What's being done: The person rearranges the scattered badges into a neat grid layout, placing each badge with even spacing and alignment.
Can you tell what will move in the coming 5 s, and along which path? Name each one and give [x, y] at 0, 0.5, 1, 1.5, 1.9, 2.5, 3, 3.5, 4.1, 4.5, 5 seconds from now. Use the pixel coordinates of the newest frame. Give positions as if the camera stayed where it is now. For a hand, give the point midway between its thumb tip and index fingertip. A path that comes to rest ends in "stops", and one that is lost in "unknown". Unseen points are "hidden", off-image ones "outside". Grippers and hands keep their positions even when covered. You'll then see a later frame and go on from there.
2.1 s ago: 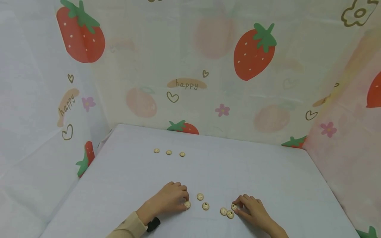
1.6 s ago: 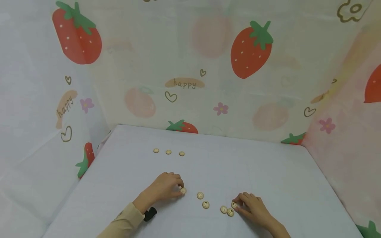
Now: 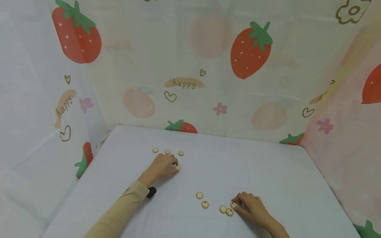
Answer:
left hand: [177, 165] [177, 161] [178, 158] [178, 157] [179, 158] [181, 163] [185, 168] [189, 173] [195, 181] [197, 185] [197, 188]

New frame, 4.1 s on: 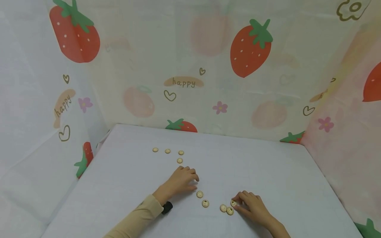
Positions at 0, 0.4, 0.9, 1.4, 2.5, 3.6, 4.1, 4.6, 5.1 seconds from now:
round wooden badge: [199, 194] [199, 194] [200, 194] [200, 194] [195, 189] [179, 177] [174, 172] [170, 167] [168, 162]
left hand: [195, 180] [197, 184] [197, 187] [197, 189] [192, 184] [178, 173] [173, 169] [169, 163] [167, 159]

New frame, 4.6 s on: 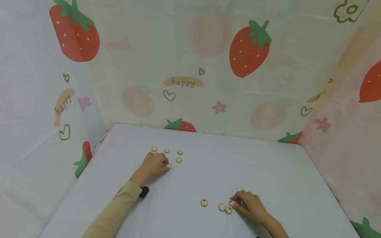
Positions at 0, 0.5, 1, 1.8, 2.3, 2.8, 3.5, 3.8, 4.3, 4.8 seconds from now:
round wooden badge: [169, 166] [167, 161] stops
left hand: [168, 163] [167, 159] [166, 156] [165, 157] [170, 161] [177, 168] [185, 172] [189, 176] [195, 183] [202, 192]

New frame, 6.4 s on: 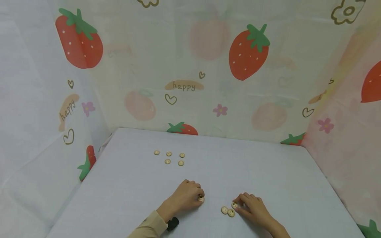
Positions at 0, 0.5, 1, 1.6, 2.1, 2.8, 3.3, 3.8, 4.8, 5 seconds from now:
round wooden badge with dark mark: [201, 199] [187, 189] [170, 177] [161, 169] [157, 163] [155, 159] stops
left hand: [200, 193] [187, 184] [171, 174] [162, 166] [158, 161] [157, 156] [156, 156] [157, 156] [172, 165] [175, 167]

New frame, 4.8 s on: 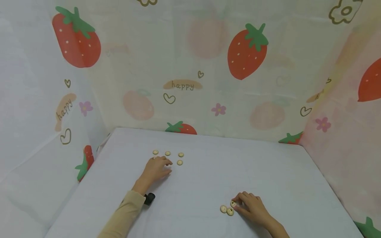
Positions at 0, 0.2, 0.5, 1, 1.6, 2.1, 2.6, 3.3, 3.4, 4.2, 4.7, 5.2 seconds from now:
round wooden badge: [223, 209] [223, 209] [223, 209] [223, 209] [223, 209] [223, 209] [223, 209] [224, 209] [224, 209] [222, 208] [215, 202] [206, 195]
left hand: [171, 164] [174, 167] [180, 171] [188, 176] [201, 186] [211, 195] [217, 198] [219, 202] [219, 203] [218, 203] [211, 197] [203, 189]

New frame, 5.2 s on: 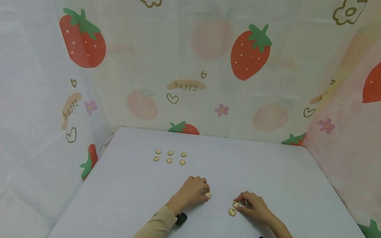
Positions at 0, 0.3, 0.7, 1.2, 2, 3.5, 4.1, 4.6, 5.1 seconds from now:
round wooden badge: [208, 195] [202, 190] [196, 185] [189, 180] [181, 175] [157, 167] [152, 166] stops
left hand: [205, 189] [200, 185] [194, 180] [188, 176] [180, 170] [158, 163] stops

